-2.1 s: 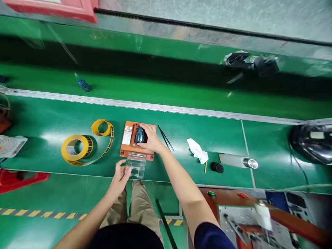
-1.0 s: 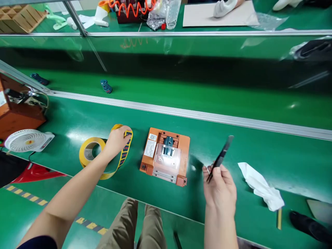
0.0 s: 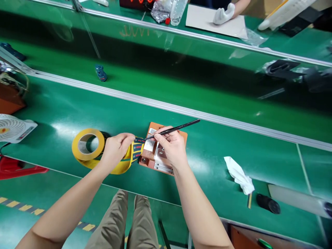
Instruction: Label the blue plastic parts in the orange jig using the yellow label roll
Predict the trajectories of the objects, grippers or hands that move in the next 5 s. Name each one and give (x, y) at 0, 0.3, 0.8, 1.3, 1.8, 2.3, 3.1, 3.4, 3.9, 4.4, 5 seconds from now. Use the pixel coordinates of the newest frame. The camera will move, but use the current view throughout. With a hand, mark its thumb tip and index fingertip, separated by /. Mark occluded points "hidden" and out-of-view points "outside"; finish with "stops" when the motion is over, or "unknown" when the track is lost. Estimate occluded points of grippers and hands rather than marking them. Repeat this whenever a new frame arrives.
clear hinged jig cover: (162, 156) (162, 156) (162, 156) (162, 156) (162, 156) (162, 156) (160, 183) (163, 181) (169, 189) stops
black tweezers: (172, 129) (209, 140) (218, 141) (213, 141) (211, 140) (240, 150) (210, 155) stops
yellow label roll with loose strip: (100, 148) (102, 144) (109, 145) stops
small black and red label: (140, 140) (165, 145) (172, 146) stops
left hand: (133, 135)/(134, 138) (144, 128)/(134, 122) (166, 175)/(170, 162) (164, 174)/(171, 162) (168, 174)/(173, 156) (171, 162)/(174, 138) (152, 176)/(155, 160) (151, 174)/(156, 160) (150, 173)/(155, 159) (149, 170)/(154, 161) (150, 165)/(155, 158)
right hand: (155, 134)/(158, 133) (181, 139)/(182, 139) (189, 139)/(189, 138) (189, 140)/(187, 139) (188, 140)/(187, 140) (218, 144)/(218, 142) (175, 157)/(166, 150) (176, 151)/(166, 145) (176, 175)/(175, 161) (166, 190)/(160, 179) (168, 158)/(178, 146)

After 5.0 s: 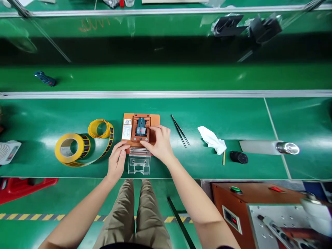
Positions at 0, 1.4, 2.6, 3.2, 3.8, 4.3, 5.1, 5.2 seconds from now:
blue plastic part: (141, 127) hidden hidden outside outside outside outside outside
small black and red label: (141, 131) hidden hidden hidden outside outside outside outside

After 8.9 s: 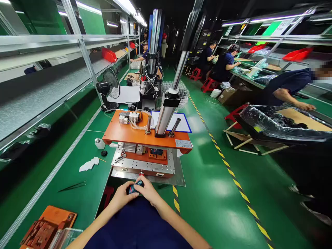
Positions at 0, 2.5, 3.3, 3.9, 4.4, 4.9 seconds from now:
blue plastic part: (135, 187) (128, 202) outside outside stops
clear hinged jig cover: (67, 239) (67, 239) (67, 239) (67, 239) (66, 248) outside
white wiping cloth: (89, 165) (89, 165) (89, 165) (88, 168) (92, 167) (100, 142)
left hand: (138, 194)/(136, 185) (124, 206)/(121, 193) unknown
right hand: (136, 186)/(136, 184) (127, 201)/(128, 197) (80, 235)/(79, 233) (91, 169)/(94, 169) (90, 164)/(94, 164) (99, 144)/(100, 143)

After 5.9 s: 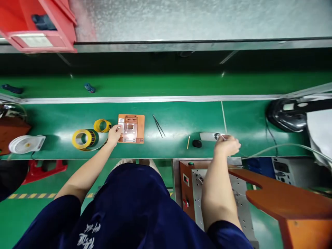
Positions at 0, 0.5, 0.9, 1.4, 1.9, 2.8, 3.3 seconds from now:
clear hinged jig cover: (130, 129) (132, 133) (131, 132) (131, 132) (132, 133) (134, 135) (134, 135)
white wiping cloth: (222, 138) (138, 133) (129, 129) (129, 129) (131, 130) (136, 128) (135, 128)
left hand: (123, 126)/(122, 127) (128, 136)/(125, 129) (128, 137)/(125, 129) (130, 138)/(126, 130) (131, 141)/(126, 130) (132, 143)/(125, 130) (133, 143)/(125, 129)
right hand: (221, 133)/(222, 139) (139, 132)/(140, 132) (129, 129)/(128, 128) (130, 130)/(127, 129) (130, 129)/(130, 129) (137, 129)/(136, 128) (136, 131)/(135, 130)

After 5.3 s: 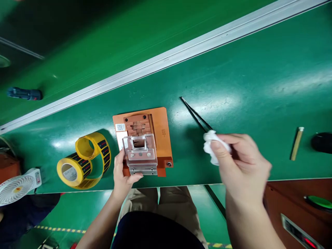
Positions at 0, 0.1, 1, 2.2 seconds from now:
clear hinged jig cover: (141, 151) (140, 151) (140, 151) (145, 186)
white wiping cloth: (214, 146) (220, 145) (274, 133) (274, 133)
left hand: (140, 174)/(122, 149) (140, 174)/(121, 149) (118, 147)/(123, 137) (126, 198)/(139, 206)

